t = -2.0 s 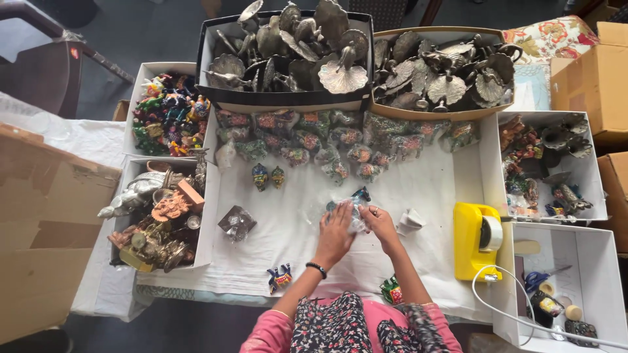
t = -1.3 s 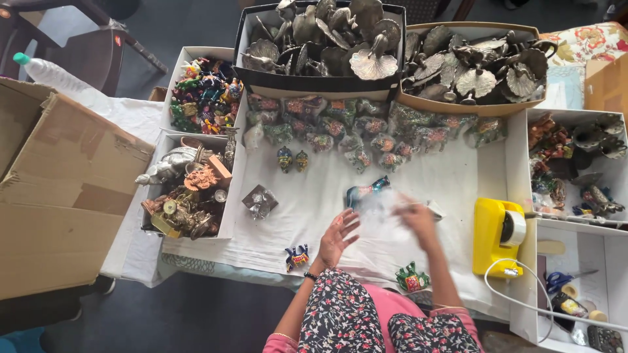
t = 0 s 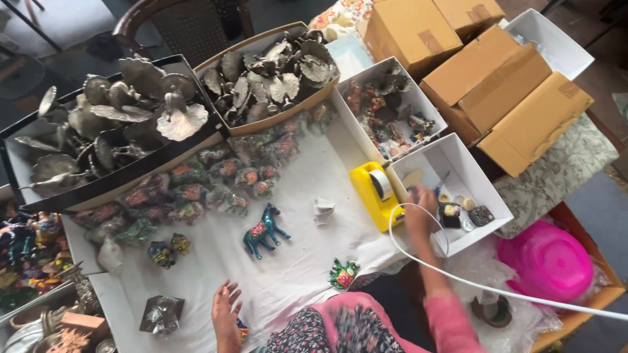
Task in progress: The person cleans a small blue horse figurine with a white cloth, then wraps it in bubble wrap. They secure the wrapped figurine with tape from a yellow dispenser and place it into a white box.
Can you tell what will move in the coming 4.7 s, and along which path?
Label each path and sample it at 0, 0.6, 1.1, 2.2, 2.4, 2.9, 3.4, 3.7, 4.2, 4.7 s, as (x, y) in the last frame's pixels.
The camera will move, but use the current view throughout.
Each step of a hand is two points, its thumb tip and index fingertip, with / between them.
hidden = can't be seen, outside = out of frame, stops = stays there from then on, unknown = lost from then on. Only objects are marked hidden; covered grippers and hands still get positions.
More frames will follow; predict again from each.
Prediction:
small bubble wrap piece: (413, 180) (437, 172) stops
large bubble wrap sheet: (481, 284) (481, 284) (481, 284) (457, 296) (456, 297) (445, 307) (464, 352) outside (270, 256) (263, 252)
brown tape roll: (491, 309) (491, 309) (491, 309) (482, 316) (496, 311) (495, 307) (460, 285) (469, 298) (498, 317) hidden
left hand: (226, 289)/(229, 280) (344, 263)/(350, 269) (415, 298)/(418, 298) (453, 336)/(449, 314) (455, 334)/(447, 318) outside outside outside (321, 282)/(324, 278) (322, 306)/(317, 293)
right hand: (407, 198)/(413, 187) (468, 300)/(476, 296) (444, 292)/(447, 280) (460, 322)/(460, 313) (477, 316)/(482, 315) (484, 318)/(482, 313) (468, 303)/(462, 303) (469, 315)/(467, 311) (435, 315)/(435, 316) (306, 258)/(294, 253)

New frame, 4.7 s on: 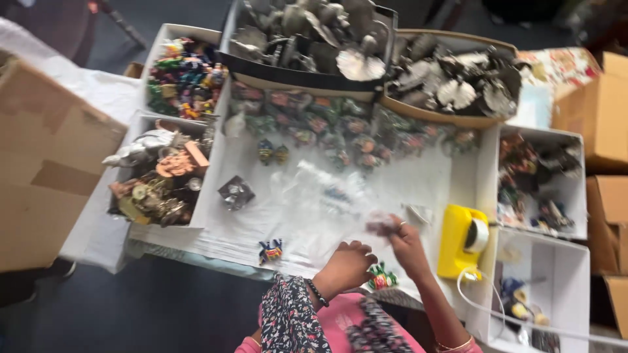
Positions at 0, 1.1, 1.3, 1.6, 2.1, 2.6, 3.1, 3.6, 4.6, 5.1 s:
blue horse figurine: (336, 196) (338, 183) (339, 181) (343, 187) (360, 202) (376, 209) (338, 203) (328, 185) (319, 203) (321, 202)
large bubble wrap sheet: (324, 206) (296, 197) (296, 197) (296, 197) (296, 197) (296, 189) (311, 190) (319, 197) (323, 207) (319, 207)
left hand: (373, 277)/(373, 264) (326, 201)/(320, 180) (329, 200)/(326, 178) (329, 198)/(330, 182) (351, 195)/(352, 186) (319, 188)/(316, 185) (343, 209)/(333, 184) (303, 221)/(285, 193) (287, 224)/(287, 220) (272, 223)/(273, 224)
right hand: (383, 229)/(375, 219) (351, 185)/(357, 175) (346, 190)/(358, 177) (349, 200)/(362, 177) (371, 205)/(370, 185) (393, 209)/(391, 205) (358, 204)/(349, 203) (342, 184)/(337, 183) (334, 194)/(329, 190) (335, 196)/(331, 190)

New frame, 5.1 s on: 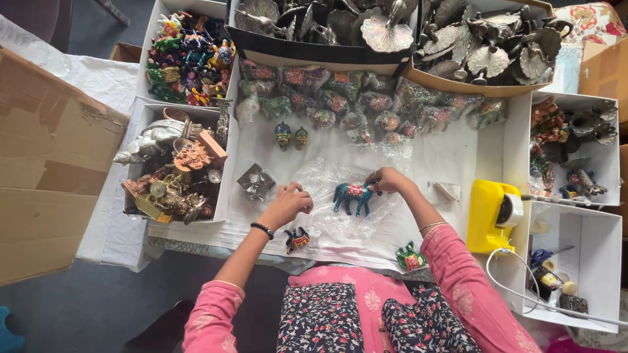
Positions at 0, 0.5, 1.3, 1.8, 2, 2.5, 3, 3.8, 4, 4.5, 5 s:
large bubble wrap sheet: (345, 196) (353, 193) (354, 191) (352, 190) (354, 189) (358, 198) (349, 189) stops
left hand: (304, 209)/(306, 210) (326, 199)/(326, 194) (350, 191)/(355, 187) (357, 185)/(358, 184) (359, 183)/(362, 183) (355, 181)/(355, 179) (346, 196)/(347, 191) (351, 219)/(336, 195) (346, 216)/(338, 198) (339, 210)/(337, 200) (301, 192)/(303, 191)
right hand: (370, 190)/(366, 182) (372, 183)/(372, 175) (358, 196)/(361, 194) (367, 210)/(364, 206) (372, 217)/(369, 212) (392, 213)/(395, 208) (346, 183)/(344, 187) (341, 188)/(340, 181) (344, 185)/(344, 180) (346, 187)/(345, 182) (350, 196)/(356, 186)

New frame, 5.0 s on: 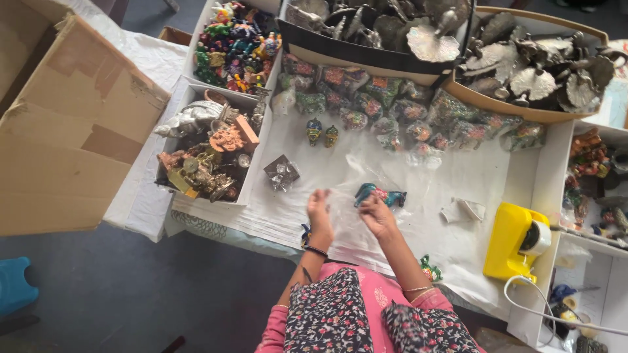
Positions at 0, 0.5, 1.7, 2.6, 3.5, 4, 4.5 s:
large bubble wrap sheet: (368, 193) (348, 190) (357, 183) (357, 190) stops
left hand: (321, 191)/(324, 190) (316, 188)/(319, 190) (276, 144)/(274, 144) (273, 155)/(277, 155) (271, 148)/(268, 145) (281, 155)/(277, 159) (282, 151)/(284, 151)
right hand: (368, 203)/(375, 195) (322, 200)/(315, 186) (341, 199)/(342, 189) (282, 165)/(281, 159) (300, 156)/(298, 154) (317, 172)/(314, 169) (305, 170)/(304, 160)

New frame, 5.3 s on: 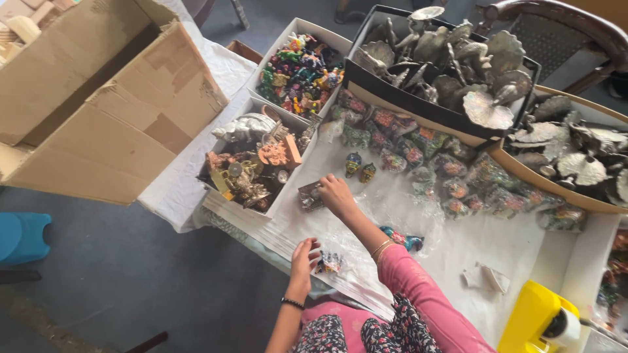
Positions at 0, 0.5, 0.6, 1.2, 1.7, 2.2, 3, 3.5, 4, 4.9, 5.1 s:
blue horse figurine: (403, 240) (403, 240) (403, 240) (407, 259) (408, 261) (399, 266) (399, 266) (399, 266) (399, 266) (410, 271) (415, 269)
large bubble wrap sheet: (388, 235) (388, 235) (388, 235) (388, 235) (405, 263) (411, 263) (405, 262) (398, 261) (398, 257) (413, 263) (414, 260)
left hand: (307, 241)/(315, 240) (331, 233)/(333, 234) (342, 232)/(342, 232) (398, 265)/(394, 233) (395, 265)/(403, 248) (396, 247)/(396, 233) (385, 194)/(383, 190) (368, 228)/(367, 216) (366, 221)/(366, 203) (399, 273)/(410, 257) (403, 269)/(415, 255)
right hand: (325, 195)/(322, 193) (383, 215)/(378, 204) (402, 230)/(399, 220) (424, 259)/(445, 261) (433, 285)/(438, 280) (438, 294)/(447, 290) (436, 297)/(445, 291) (437, 297)/(447, 292) (444, 264)/(461, 259) (472, 269)/(480, 263) (471, 270)/(478, 265)

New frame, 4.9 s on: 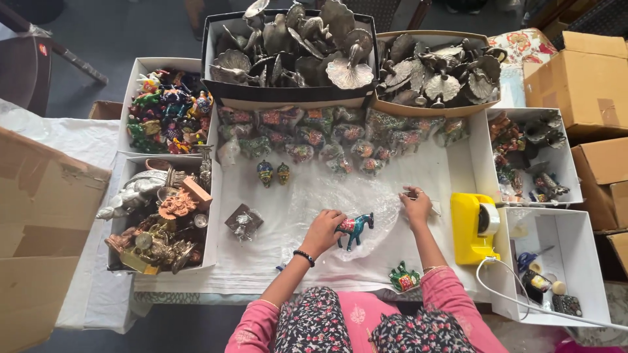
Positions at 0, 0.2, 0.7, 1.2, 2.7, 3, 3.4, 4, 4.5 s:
blue horse figurine: (352, 227) (356, 223) (351, 232) (344, 230) (338, 225) (348, 219) (343, 216) stops
large bubble wrap sheet: (355, 218) (355, 214) (351, 214) (338, 220) (326, 236) (334, 228) (331, 227) (333, 234) (332, 234)
left hand: (344, 235)/(345, 217) (345, 230)/(349, 212) (338, 232)/(347, 216) (338, 230)/(339, 208) (326, 251)/(337, 232) (331, 228)/(343, 217) (341, 246)/(344, 244) (340, 247)/(344, 238) (348, 254)/(355, 233)
right hand: (400, 195)/(404, 187) (400, 197)/(403, 189) (395, 198)/(399, 181) (376, 221)/(372, 210) (358, 247)/(358, 216) (367, 212)/(355, 198) (382, 241)/(368, 235) (382, 257)/(367, 253) (398, 276)/(394, 276)

